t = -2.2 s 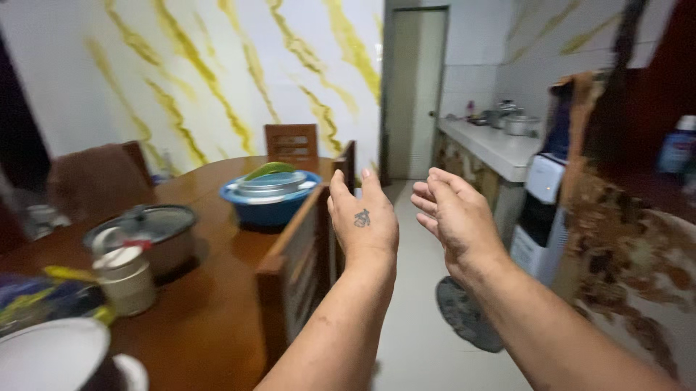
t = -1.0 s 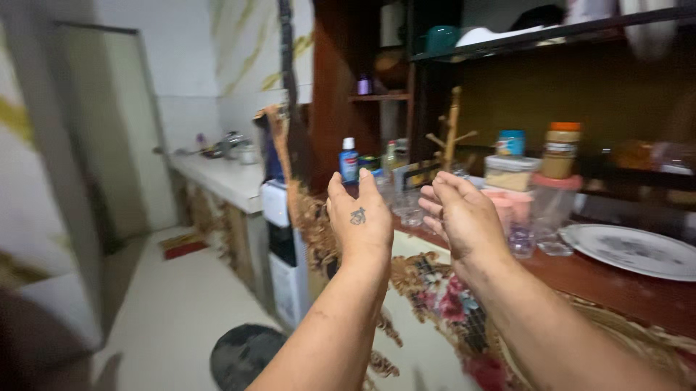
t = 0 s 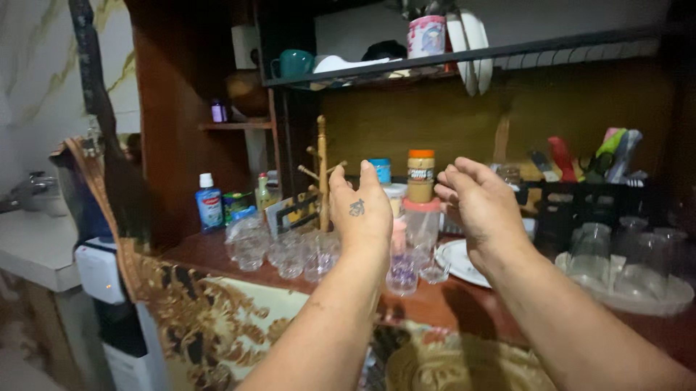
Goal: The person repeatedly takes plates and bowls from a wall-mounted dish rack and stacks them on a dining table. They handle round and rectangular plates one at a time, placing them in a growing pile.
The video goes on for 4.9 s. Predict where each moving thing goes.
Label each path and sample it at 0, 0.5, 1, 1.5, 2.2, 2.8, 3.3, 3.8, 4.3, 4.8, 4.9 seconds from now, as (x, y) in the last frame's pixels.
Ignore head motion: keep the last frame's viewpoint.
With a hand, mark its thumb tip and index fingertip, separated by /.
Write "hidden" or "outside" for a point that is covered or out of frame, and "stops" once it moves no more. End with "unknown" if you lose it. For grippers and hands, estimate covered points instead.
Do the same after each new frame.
white floral bowl: (477, 50) (477, 50) (477, 50) (480, 61) (480, 63) (505, 49) (534, 32) (550, 70) (530, 129) (461, 170) (443, 178)
left hand: (366, 162)/(337, 166) (426, 125)/(393, 132) (425, 123)/(395, 128) (396, 119)/(373, 122) (385, 124)/(362, 126) (404, 120)/(382, 123) (444, 113)/(422, 117) (475, 113)/(450, 120) (467, 130)/(468, 136) (387, 184)/(388, 182) (363, 186)/(370, 185)
right hand: (451, 170)/(455, 160) (508, 88)/(512, 74) (491, 19)/(499, 21) (460, 32)/(479, 31) (464, 29)/(474, 19) unknown

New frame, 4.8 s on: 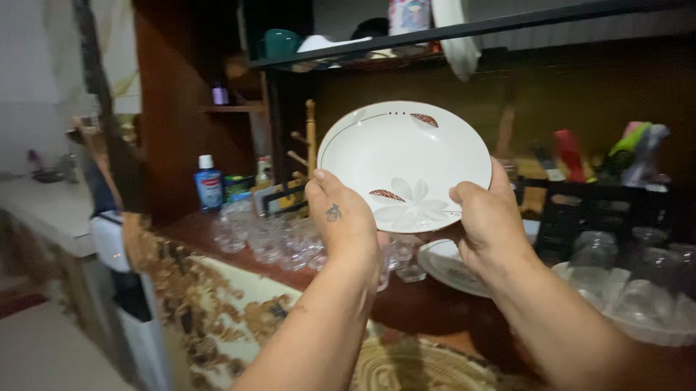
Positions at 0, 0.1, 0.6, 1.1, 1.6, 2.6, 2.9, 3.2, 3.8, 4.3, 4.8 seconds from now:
white floral bowl: (405, 166) (380, 175) (209, 218) outside hidden hidden hidden hidden hidden hidden hidden
left hand: (320, 178)/(334, 176) (285, 179)/(307, 178) (32, 241)/(102, 231) outside unknown
right hand: (453, 191)/(462, 151) (428, 201)/(434, 158) (266, 250)/(285, 189) (110, 300)/(133, 222) outside unknown

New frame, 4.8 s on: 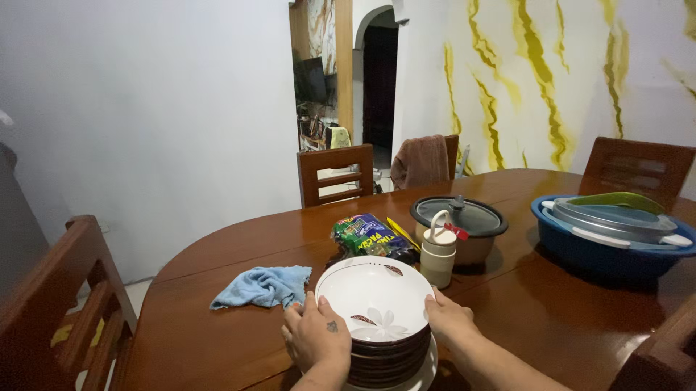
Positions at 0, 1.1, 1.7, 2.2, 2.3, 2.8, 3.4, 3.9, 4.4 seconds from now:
left hand: (322, 300)/(311, 297) (513, 198)/(475, 193) outside unknown
right hand: (429, 297)/(431, 288) (639, 235)/(669, 220) unknown

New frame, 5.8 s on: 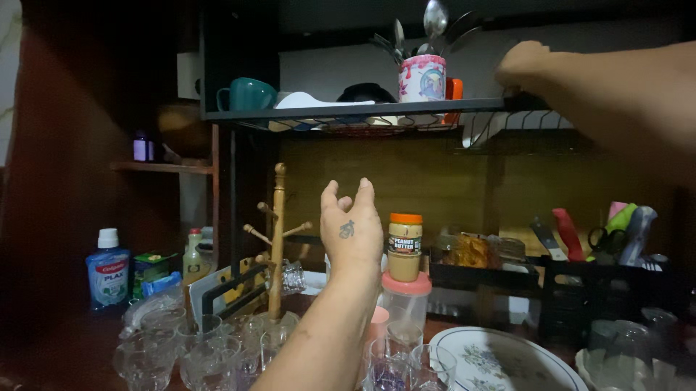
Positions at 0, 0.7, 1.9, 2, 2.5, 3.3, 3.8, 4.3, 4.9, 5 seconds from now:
white floral plate: (487, 119) (558, 53) (509, 225) (501, 233) (493, 311) hidden hidden hidden hidden hidden
left hand: (366, 183)/(331, 181) (414, 186)/(375, 186) (443, 217)/(429, 199) (430, 261)/(408, 245) unknown
right hand: (507, 79)/(519, 81) (627, 24)/(604, 44) (671, 282)/(628, 207) (687, 296)/(633, 213) outside unknown

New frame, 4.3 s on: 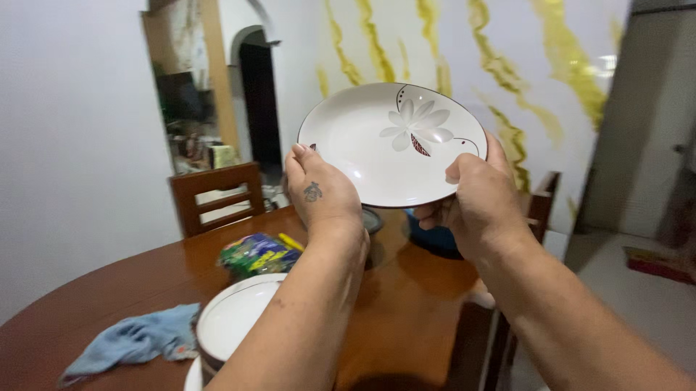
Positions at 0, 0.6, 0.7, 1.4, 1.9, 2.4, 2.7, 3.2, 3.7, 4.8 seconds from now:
white floral plate: (393, 144) (295, 173) (289, 182) (253, 255) (257, 291) (261, 306) (259, 305) (256, 301) (256, 301) hidden
left hand: (294, 149)/(311, 144) (225, 175)/(242, 168) (225, 190)/(238, 184) (206, 272)/(209, 269) (206, 316)/(204, 321) (206, 331)/(194, 328) (208, 329)/(191, 327) (207, 306)/(184, 312) (287, 207)/(261, 207) outside
right hand: (453, 170)/(446, 130) (367, 191)/(364, 157) (361, 198)/(357, 163) (321, 267)/(314, 240) (318, 279)/(314, 272) (322, 292)/(317, 287) (320, 295)/(318, 284) (327, 276)/(335, 275) (402, 203)/(401, 202) outside

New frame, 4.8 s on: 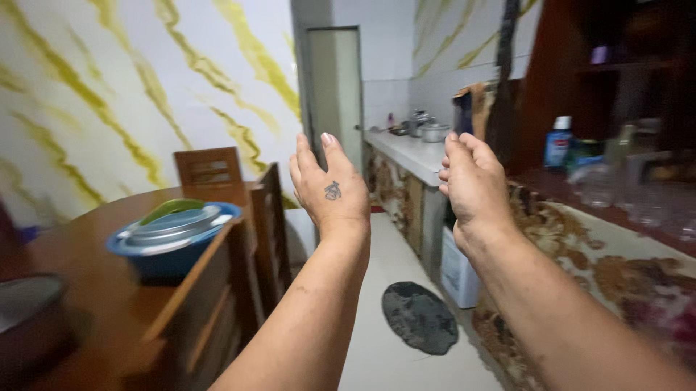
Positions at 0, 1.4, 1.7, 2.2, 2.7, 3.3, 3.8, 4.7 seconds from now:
left hand: (327, 133)/(298, 132) outside outside outside outside unknown
right hand: (451, 138)/(454, 137) outside outside outside unknown

